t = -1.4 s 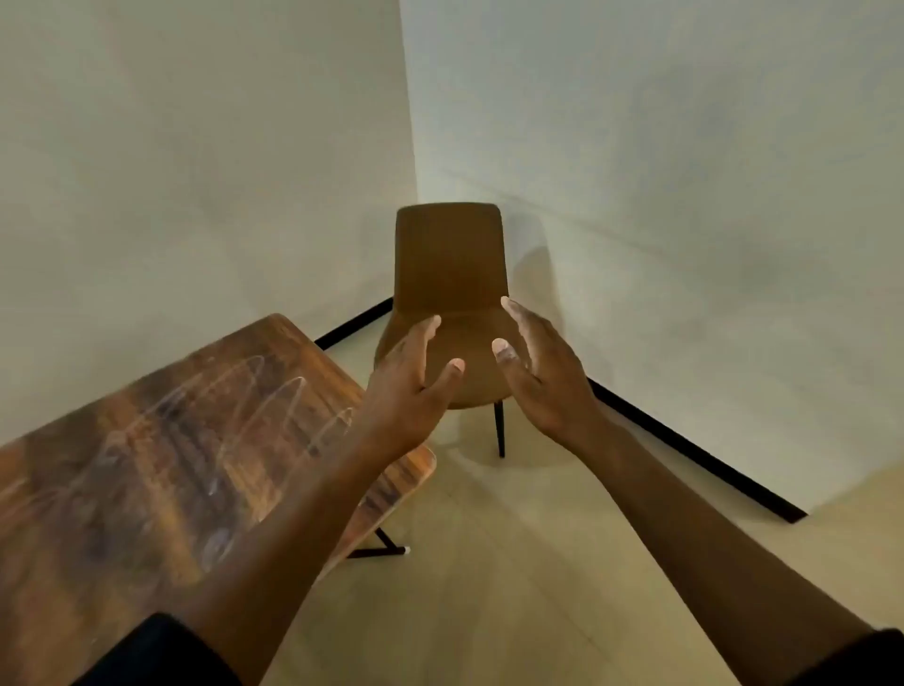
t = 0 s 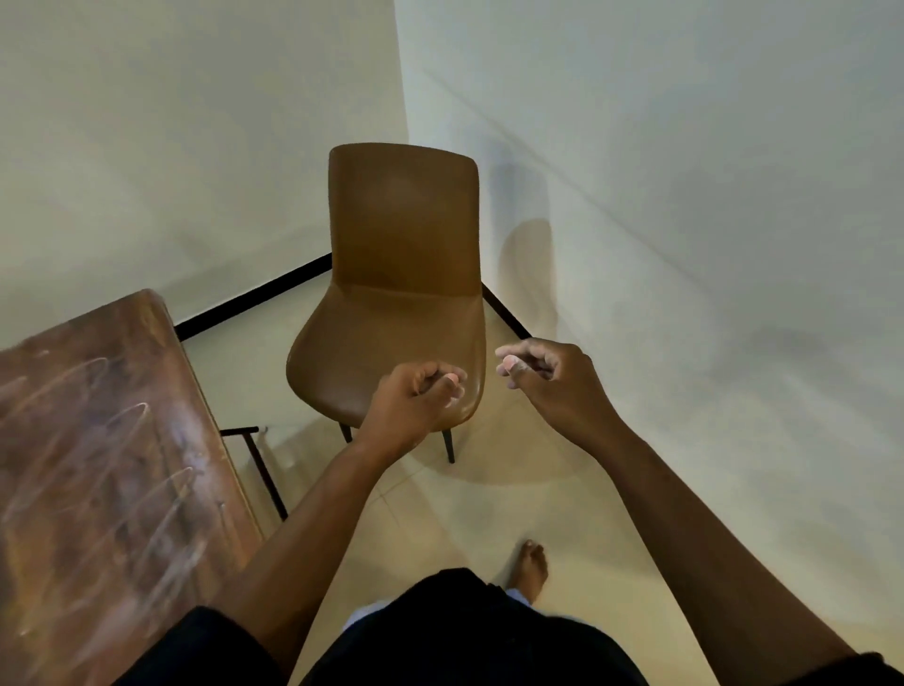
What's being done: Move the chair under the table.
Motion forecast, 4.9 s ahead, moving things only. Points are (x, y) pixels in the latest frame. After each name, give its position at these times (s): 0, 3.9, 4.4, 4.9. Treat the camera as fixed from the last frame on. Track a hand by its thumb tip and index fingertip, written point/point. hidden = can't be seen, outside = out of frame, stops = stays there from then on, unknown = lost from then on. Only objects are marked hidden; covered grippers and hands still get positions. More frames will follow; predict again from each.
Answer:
brown chair: (398, 290) (367, 339) (349, 361) (329, 369)
right hand: (507, 358)/(496, 351) (322, 255)/(321, 243) (312, 266)/(317, 257) (294, 277)/(298, 266)

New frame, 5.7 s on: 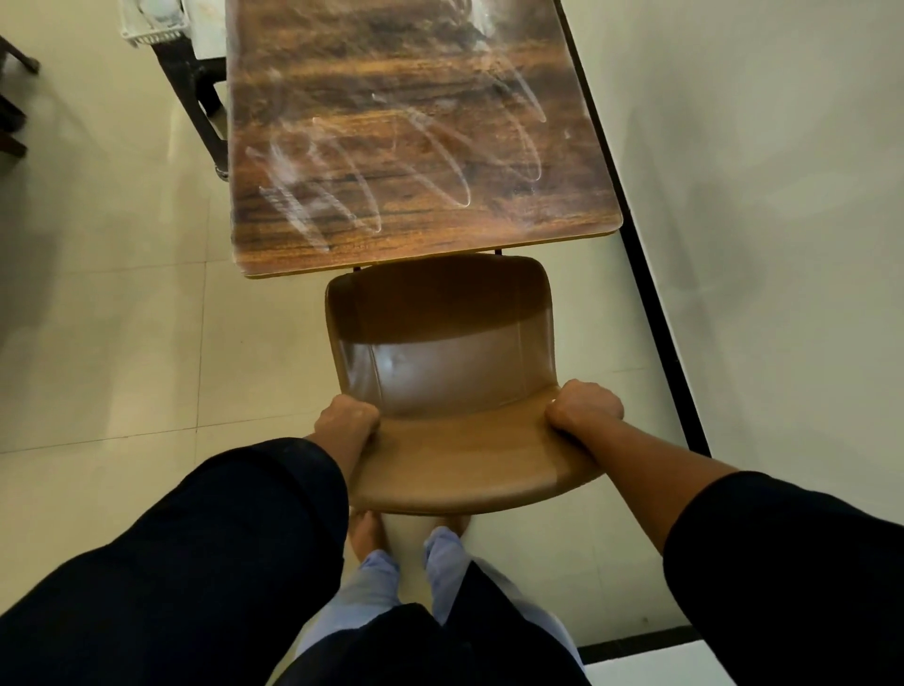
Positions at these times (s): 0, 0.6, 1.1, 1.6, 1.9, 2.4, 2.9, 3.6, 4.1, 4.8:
brown chair: (455, 393) (449, 376) (447, 368) (444, 362) (446, 364) (447, 360) (447, 361) (404, 365) stops
left hand: (368, 421)/(364, 426) (469, 507)/(445, 460) (405, 488)/(438, 446) (403, 491)/(437, 452) (402, 484)/(437, 449) (395, 490)/(437, 449) (414, 490)/(441, 449) (643, 435)/(642, 415) (780, 321)/(769, 308) (755, 106)/(753, 105)
right hand: (556, 405)/(567, 414) (490, 514)/(487, 457) (544, 495)/(507, 456) (573, 488)/(524, 453) (578, 485)/(526, 454) (571, 473)/(525, 445) (565, 475)/(531, 449) (709, 430)/(694, 413) (856, 301)/(845, 295) (831, 79)/(815, 82)

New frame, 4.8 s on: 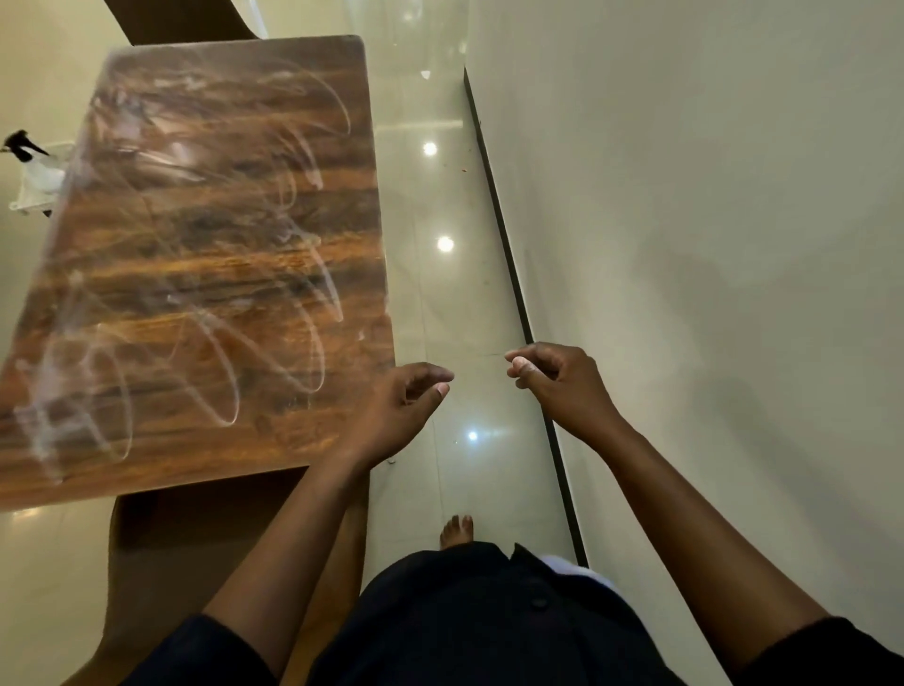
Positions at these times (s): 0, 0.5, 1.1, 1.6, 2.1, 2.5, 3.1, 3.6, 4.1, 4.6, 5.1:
left hand: (443, 384)/(452, 375) (436, 221)/(443, 218) (421, 74)/(425, 77) outside outside outside outside outside outside outside outside
right hand: (517, 361)/(506, 360) (486, 194)/(479, 197) (455, 67)/(450, 72) (432, 5)/(428, 10) outside outside outside outside outside outside outside

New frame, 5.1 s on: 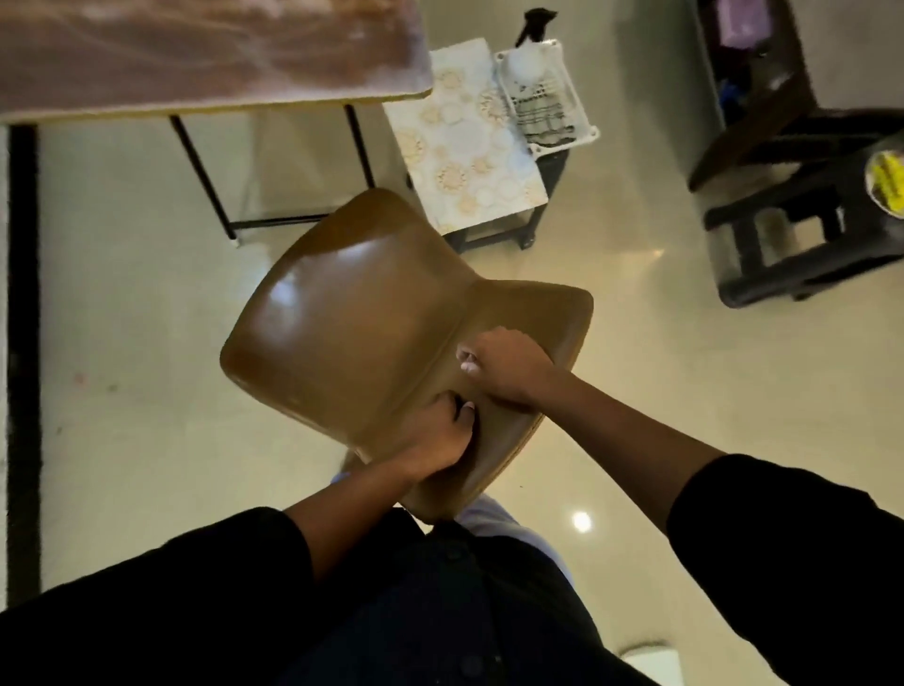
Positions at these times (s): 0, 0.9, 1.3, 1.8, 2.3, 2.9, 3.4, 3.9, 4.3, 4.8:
brown chair: (395, 347) (406, 352) (390, 343) (335, 309) (296, 282) (294, 280) (293, 285) (299, 286) (295, 278) (297, 273)
left hand: (469, 401)/(460, 418) (398, 442)/(403, 447) (374, 440)/(373, 448) (243, 405)/(239, 415) (137, 329)/(117, 339) (123, 309)/(106, 315) (115, 320)/(93, 325) (114, 322)/(98, 323) (155, 330)/(161, 349) (133, 388)/(169, 344)
right hand: (467, 361)/(469, 364) (500, 305)/(519, 291) (487, 299)/(507, 286) (430, 290)/(443, 281) (345, 284)/(363, 280) (327, 272)/(337, 270) (310, 288)/(321, 288) (314, 296)/(317, 301) (240, 321)/(268, 326) (248, 369)/(219, 334)

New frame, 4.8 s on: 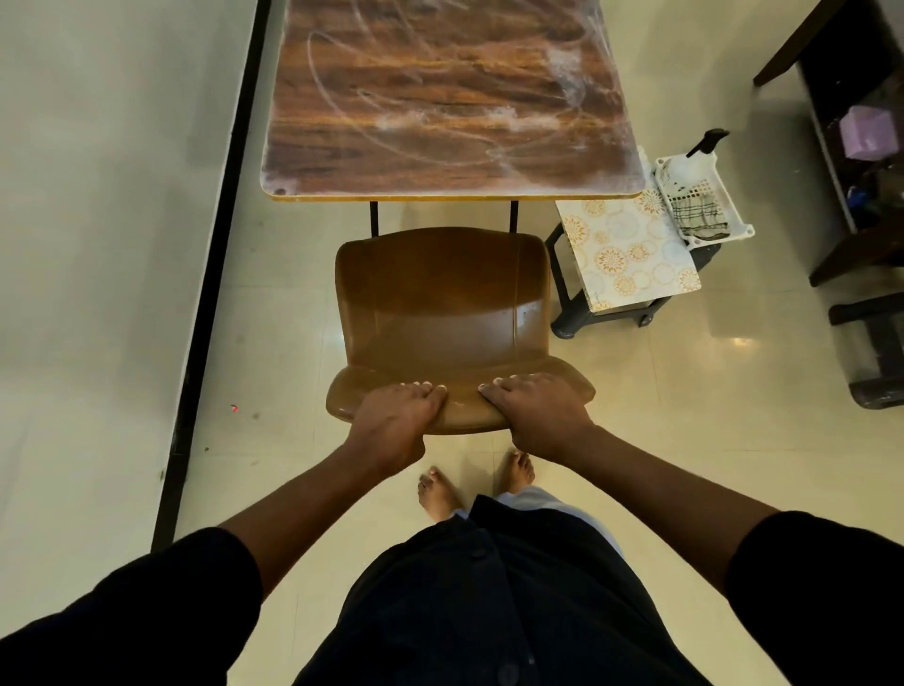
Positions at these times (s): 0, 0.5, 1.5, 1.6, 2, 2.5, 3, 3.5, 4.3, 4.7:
brown chair: (449, 332) (447, 322) (399, 323) stops
left hand: (410, 428)/(435, 393) (415, 402)/(445, 364) (591, 365)/(586, 351) (634, 357)/(633, 348) (825, 337)/(833, 332) (899, 260)/outside outside outside outside outside
right hand: (510, 424)/(484, 389) (510, 413)/(485, 382) (634, 371)/(627, 350) (683, 360)/(675, 347) (857, 339)/(842, 337) outside outside outside outside outside

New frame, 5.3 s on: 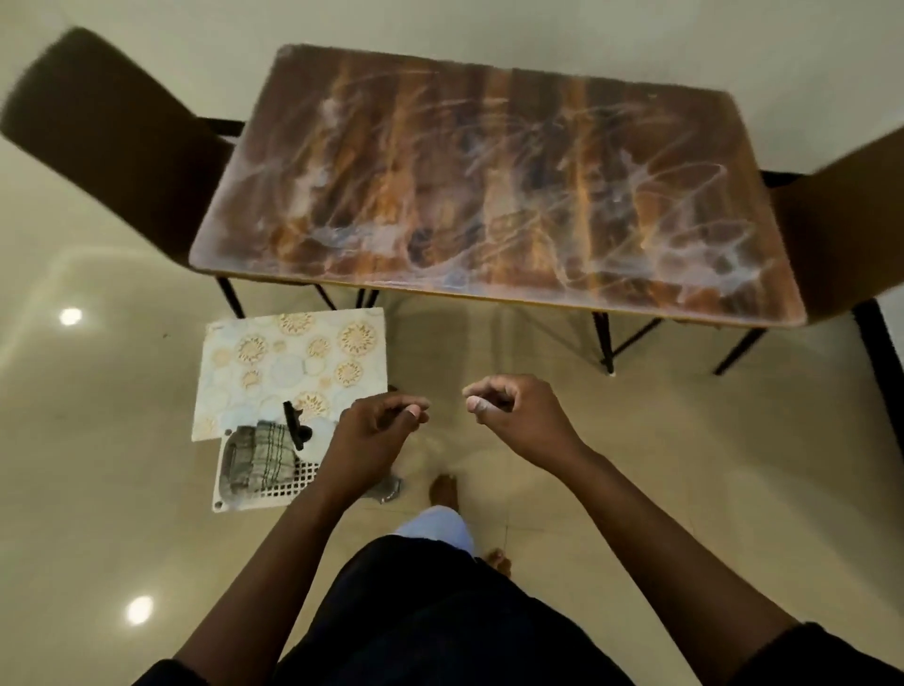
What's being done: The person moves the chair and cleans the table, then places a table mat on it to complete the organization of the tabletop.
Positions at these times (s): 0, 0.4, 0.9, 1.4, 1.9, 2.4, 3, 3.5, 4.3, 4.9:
checked cloth: (260, 457) (260, 457) (260, 457) (260, 457) (249, 460) (240, 462) (260, 388) (270, 351) (419, 228) (617, 233)
white spray bottle with black nozzle: (309, 434) (309, 434) (309, 434) (309, 434) (309, 434) (309, 434) (308, 436) (279, 413) (376, 289) (526, 273)
left hand: (415, 407)/(427, 405) (308, 363)/(321, 358) (206, 412)/(212, 404) (298, 475)/(277, 477) (264, 469)/(267, 471) (287, 474)/(264, 464) (305, 411)/(288, 409) (270, 384)/(264, 385) (386, 238)/(390, 252) (569, 238)/(559, 249)
right hand: (472, 403)/(466, 400) (354, 327)/(350, 325) (237, 337)/(233, 341) (270, 435)/(262, 448) (284, 454)/(253, 458) (254, 449)/(235, 461) (256, 386)/(252, 391) (270, 351)/(262, 346) (412, 234)/(415, 228) (611, 237)/(617, 228)

